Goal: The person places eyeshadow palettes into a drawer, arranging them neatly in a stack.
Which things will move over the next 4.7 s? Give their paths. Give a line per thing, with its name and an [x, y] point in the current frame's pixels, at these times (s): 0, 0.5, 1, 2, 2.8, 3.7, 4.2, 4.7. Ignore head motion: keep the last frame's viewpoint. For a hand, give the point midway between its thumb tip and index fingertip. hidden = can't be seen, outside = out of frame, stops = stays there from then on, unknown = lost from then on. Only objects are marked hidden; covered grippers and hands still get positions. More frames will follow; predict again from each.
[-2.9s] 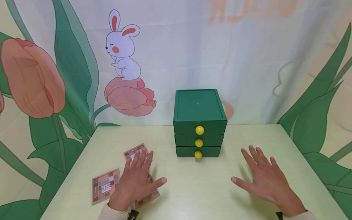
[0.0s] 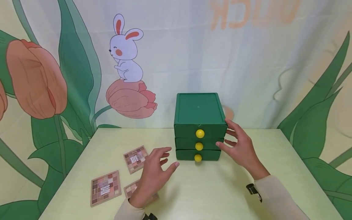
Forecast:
left hand: [176, 152] [186, 144] [194, 136] [201, 131] [201, 131] [201, 132] [202, 136] [202, 140]

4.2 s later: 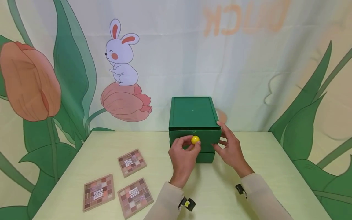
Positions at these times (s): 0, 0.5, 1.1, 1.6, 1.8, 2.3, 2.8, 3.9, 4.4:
green drawer with yellow knob: [195, 136] [196, 138] [197, 141] [197, 145] [196, 146] [198, 149] [198, 151] [199, 154] [199, 154]
left hand: [196, 138] [196, 142] [197, 147] [196, 152] [196, 154] [198, 161] [198, 164] [199, 169] [197, 169]

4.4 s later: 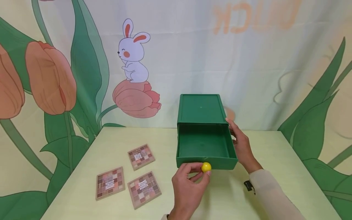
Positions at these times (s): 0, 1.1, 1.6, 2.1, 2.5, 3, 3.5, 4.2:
left hand: [205, 164] [199, 162] [188, 161] [169, 161] [156, 168] [145, 180] [149, 182] [151, 184]
right hand: [221, 128] [222, 127] [224, 124] [224, 119] stops

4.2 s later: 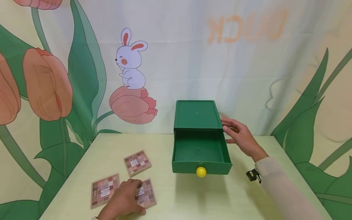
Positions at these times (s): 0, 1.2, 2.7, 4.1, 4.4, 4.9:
square pink eyeshadow palette: [141, 195] [143, 194] [147, 157] [177, 143] [184, 141] [197, 142]
left hand: [147, 191] [147, 188] [147, 151] [175, 142] [183, 141] [195, 140]

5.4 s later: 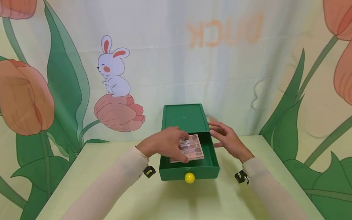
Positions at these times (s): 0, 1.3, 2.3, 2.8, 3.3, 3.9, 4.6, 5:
square pink eyeshadow palette: [188, 149] [196, 157] stops
left hand: [189, 147] [196, 154] [196, 155] [195, 153] [188, 147] [173, 141] [150, 150] [135, 158]

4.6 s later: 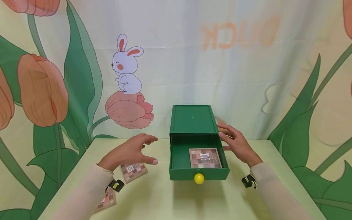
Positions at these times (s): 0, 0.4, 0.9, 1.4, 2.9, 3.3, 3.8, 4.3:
left hand: [159, 148] [143, 155] [133, 165] [129, 171] [120, 189] [119, 189] stops

